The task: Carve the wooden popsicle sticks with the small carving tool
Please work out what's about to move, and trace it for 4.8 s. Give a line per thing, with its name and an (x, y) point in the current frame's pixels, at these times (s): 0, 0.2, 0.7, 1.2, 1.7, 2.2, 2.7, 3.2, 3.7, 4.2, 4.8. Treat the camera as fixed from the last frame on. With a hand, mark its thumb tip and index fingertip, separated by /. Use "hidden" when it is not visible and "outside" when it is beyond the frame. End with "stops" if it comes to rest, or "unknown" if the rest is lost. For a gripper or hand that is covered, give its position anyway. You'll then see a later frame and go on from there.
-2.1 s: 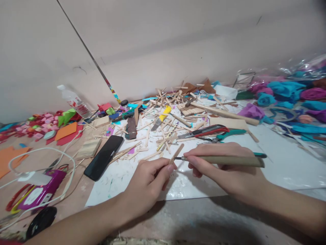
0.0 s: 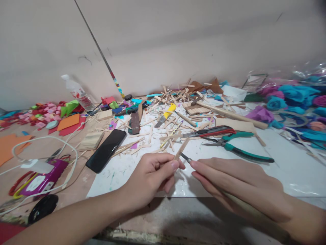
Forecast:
carving tool with long wooden handle: (232, 197) (233, 198) (236, 197) (229, 163) (234, 172) (228, 166) (224, 157) (224, 156) (226, 155) (231, 159) (231, 160)
left hand: (182, 161)/(186, 173) (181, 161)/(185, 173) (180, 160)/(185, 172) (177, 157)/(182, 165) (177, 162)/(176, 178) (176, 159)/(178, 175) (176, 157)/(180, 167) (178, 159)/(181, 169) (177, 158)/(181, 169) (176, 162)/(181, 173) (179, 162)/(183, 172)
right hand: (193, 176)/(184, 164) (183, 185)/(179, 161) (205, 170)/(187, 167) (195, 158)/(191, 155) (195, 160)/(188, 161) (193, 160)/(188, 161) (196, 159)/(190, 157) (202, 163)/(196, 163) (202, 161)/(194, 158) (197, 162)/(192, 163) (205, 166)/(195, 168)

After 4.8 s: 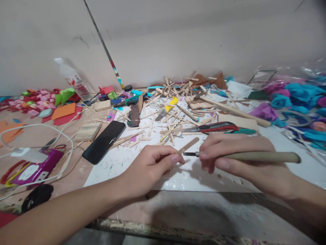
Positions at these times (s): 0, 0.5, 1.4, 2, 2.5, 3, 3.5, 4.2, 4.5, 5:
carving tool with long wooden handle: (242, 157) (244, 151) (235, 149) (242, 165) (247, 155) (239, 158) (235, 144) (237, 148) (238, 148) (232, 135)
wooden popsicle stick: (184, 148) (185, 148) (186, 150) (186, 149) (184, 149) (184, 150) (184, 152) (182, 148) (182, 148) (182, 163)
left hand: (182, 157)/(185, 167) (181, 157)/(184, 166) (181, 159)/(183, 170) (183, 158)/(185, 169) (181, 156)/(184, 165) (182, 157)/(183, 170) (183, 158)/(183, 171) (182, 155)/(181, 168) (182, 156)/(175, 172) (179, 168)/(177, 169)
right hand: (211, 161)/(200, 163) (207, 153)/(199, 154) (206, 155)/(199, 156) (209, 167)/(199, 170) (218, 155)/(202, 156) (207, 159)/(197, 159) (216, 151)/(203, 146) (206, 144)/(199, 148) (204, 143)/(198, 146) (203, 140)/(202, 140)

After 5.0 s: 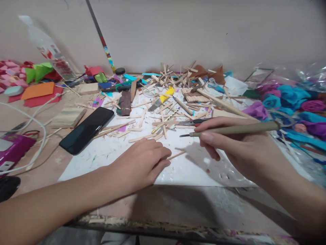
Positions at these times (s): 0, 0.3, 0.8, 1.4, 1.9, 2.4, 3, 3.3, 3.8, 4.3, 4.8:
carving tool with long wooden handle: (232, 130) (218, 133) (209, 137) (206, 141) (207, 143) (205, 146) (193, 135) (197, 138) (210, 135) (209, 147) (210, 144)
left hand: (169, 161)/(167, 162) (167, 155)/(166, 161) (165, 158)/(165, 170) (166, 160)/(163, 173) (164, 161)/(163, 173) (163, 164)/(161, 173) (165, 158)/(162, 173) (166, 161)/(162, 173) (164, 155)/(166, 162) (165, 159)/(166, 167) (166, 163)/(164, 169)
right hand: (199, 133)/(197, 133) (192, 137)/(196, 145) (183, 146)/(189, 151) (179, 149)/(184, 158) (180, 150)/(184, 157) (177, 153)/(180, 161) (181, 139)/(182, 149) (179, 145)/(181, 152) (187, 141)/(189, 147) (182, 149)/(183, 154) (182, 144)/(181, 147)

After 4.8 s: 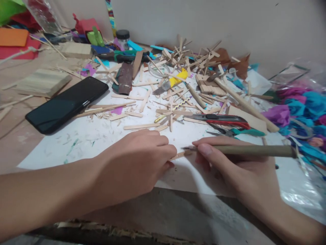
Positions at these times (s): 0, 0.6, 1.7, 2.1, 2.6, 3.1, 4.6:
carving tool with long wooden handle: (240, 150) (257, 148) (216, 145) (216, 145) (223, 143) (227, 142) (224, 147)
wooden popsicle stick: (178, 155) (184, 156) (181, 162) (182, 162) (181, 161) (177, 153) (178, 158)
left hand: (170, 162)/(165, 168) (161, 146)/(169, 155) (167, 156)/(165, 170) (166, 158)/(168, 169) (166, 158)/(162, 168) (178, 176)/(167, 186) (163, 151)/(159, 163)
right hand: (196, 142)/(193, 146) (222, 135)/(227, 135) (205, 138)/(203, 156) (206, 137)/(200, 150) (211, 135)/(206, 148) (216, 134)/(210, 142) (206, 141)/(209, 157)

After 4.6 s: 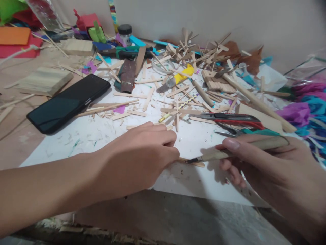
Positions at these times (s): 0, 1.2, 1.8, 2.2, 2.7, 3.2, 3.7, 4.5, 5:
carving tool with long wooden handle: (238, 150) (234, 149) (231, 147) (230, 149) (231, 153) (229, 157) (228, 159) (231, 159) (232, 161)
left hand: (168, 154)/(164, 166) (164, 154)/(162, 168) (165, 153)/(163, 166) (165, 154)/(163, 167) (169, 155)/(166, 165) (162, 154)/(166, 165) (159, 152)/(162, 168) stops
right hand: (216, 144)/(219, 161) (218, 145)/(215, 149) (224, 142)/(216, 148) (219, 147)/(219, 151) (217, 155)/(213, 153) (224, 152)/(218, 159) (220, 156)/(220, 172) (223, 156)/(221, 159) (223, 157)/(222, 167)

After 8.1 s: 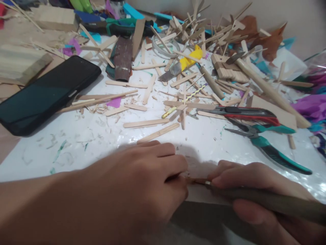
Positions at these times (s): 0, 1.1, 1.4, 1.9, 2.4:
carving tool with long wooden handle: (265, 199) hidden hidden hidden (272, 184)
left hand: (175, 194)/(176, 199) (170, 199)/(162, 208) (170, 196)/(165, 206) (178, 201)/(162, 210) (170, 193)/(172, 198)

